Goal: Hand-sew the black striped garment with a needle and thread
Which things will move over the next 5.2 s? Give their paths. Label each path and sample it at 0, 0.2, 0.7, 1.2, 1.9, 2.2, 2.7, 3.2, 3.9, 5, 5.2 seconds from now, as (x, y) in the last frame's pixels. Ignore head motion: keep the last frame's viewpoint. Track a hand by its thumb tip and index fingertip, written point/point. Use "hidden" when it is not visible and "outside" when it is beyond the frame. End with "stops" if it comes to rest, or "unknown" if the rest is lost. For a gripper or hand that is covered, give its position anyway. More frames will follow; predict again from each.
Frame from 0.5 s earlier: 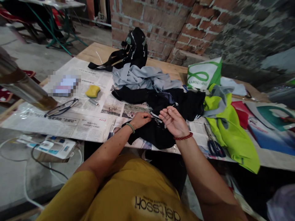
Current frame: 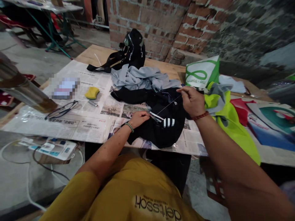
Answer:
black garment with white stripes: (164, 114) (164, 114) (165, 112) (172, 116) (171, 115) (172, 114) (173, 114) (173, 115) stops
sewing needle with thread: (179, 93) (189, 86) (172, 109) (159, 129) (148, 135) (146, 133) (146, 132) (145, 132) (147, 131) stops
left hand: (149, 117)/(149, 119) (149, 117)/(149, 119) (148, 119)/(150, 120) (142, 133)/(142, 132) (141, 130)/(141, 131) (142, 132)/(141, 130) (142, 132)/(142, 131) (143, 132)/(143, 132) (143, 133)/(144, 132) (145, 134)/(146, 134) (143, 131)/(144, 130)
right hand: (182, 91)/(178, 91) (194, 83)/(189, 82) (180, 103)/(177, 103) (162, 130)/(159, 128) (151, 140)/(146, 138) (147, 138)/(144, 136) (147, 137)/(144, 136) (146, 135)/(144, 134) (148, 136)/(145, 134) (148, 135)/(145, 137) (148, 134)/(145, 134)

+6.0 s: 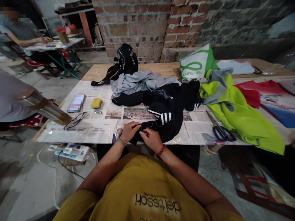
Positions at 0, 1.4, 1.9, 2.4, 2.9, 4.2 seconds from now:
black garment with white stripes: (164, 109) (163, 106) (163, 107) (162, 107) (161, 107) (160, 115)
sewing needle with thread: (141, 131) (150, 118) (143, 121) (144, 121) (140, 121) (151, 102)
right hand: (141, 132)/(141, 134) (152, 118)/(149, 119) (143, 120)/(143, 122) (143, 119)/(145, 120) (142, 118)/(143, 120) (152, 98)/(153, 100)

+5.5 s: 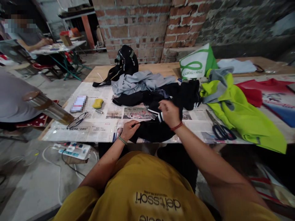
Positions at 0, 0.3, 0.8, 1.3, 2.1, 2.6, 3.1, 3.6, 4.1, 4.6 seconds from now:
black garment with white stripes: (161, 109) (168, 105) (172, 101) (169, 104) (168, 104) (166, 106) (162, 108) stops
sewing needle with thread: (159, 107) (157, 113) (168, 114) (170, 116) (169, 117) (155, 116) (149, 126) (148, 128) (145, 127) (147, 125)
left hand: (139, 124)/(140, 125) (140, 122)/(139, 123) (131, 105)/(132, 106) (126, 131)/(131, 124) (145, 130)/(147, 128) (145, 131)/(146, 130) stops
right hand: (162, 105)/(158, 104) (158, 113)/(154, 113) (170, 112)/(167, 111) (172, 112)/(169, 111) (171, 114)/(167, 112) (160, 117)/(153, 115) (155, 128)/(148, 127) (153, 129)/(147, 129) (148, 127)/(144, 128) (147, 123)/(147, 125)

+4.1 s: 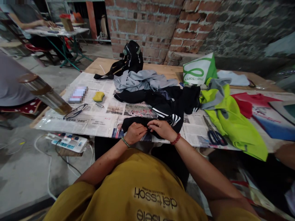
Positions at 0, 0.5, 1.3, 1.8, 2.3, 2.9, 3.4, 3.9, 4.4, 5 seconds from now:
sewing needle with thread: (148, 125) (149, 123) (148, 123) (146, 125) (157, 131) (163, 128) (157, 118) (152, 131) (147, 127) (147, 128)
right hand: (150, 126)/(147, 126) (150, 122)/(150, 124) (148, 121)/(151, 126) (147, 122)/(146, 127) (159, 133)/(157, 136) (163, 130)/(165, 119) (161, 114)/(157, 107) (152, 132)/(151, 132) (147, 129)/(146, 128) (149, 130)/(146, 130)

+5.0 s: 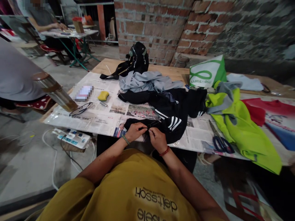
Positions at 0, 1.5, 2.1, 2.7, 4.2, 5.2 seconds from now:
sewing needle with thread: (149, 129) (150, 126) (150, 123) (160, 108) (155, 124) (147, 131)
left hand: (146, 129)/(148, 128) (145, 127)/(146, 128) (144, 127)/(145, 129) (144, 127)/(146, 129) (140, 126)/(143, 125) (143, 125)/(143, 126)
right hand: (150, 131)/(148, 131) (151, 126)/(150, 127) (153, 122)/(151, 122) (164, 106)/(162, 106) (156, 126)/(152, 125) (149, 133)/(145, 131)

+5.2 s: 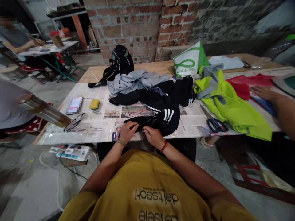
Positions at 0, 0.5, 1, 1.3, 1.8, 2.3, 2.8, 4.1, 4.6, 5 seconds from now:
sewing needle with thread: (142, 129) (143, 128) (143, 128) (143, 128) (143, 127) (143, 127) (143, 128) (159, 121) (157, 122) (156, 127)
right hand: (144, 131)/(140, 130) (144, 130)/(141, 129) (144, 130)/(142, 129) (144, 129)/(142, 130) (144, 128)/(142, 128) (143, 127)/(141, 129) (144, 129)/(144, 128) (161, 123)/(161, 119) (159, 128)/(156, 122) (158, 131)/(156, 131)

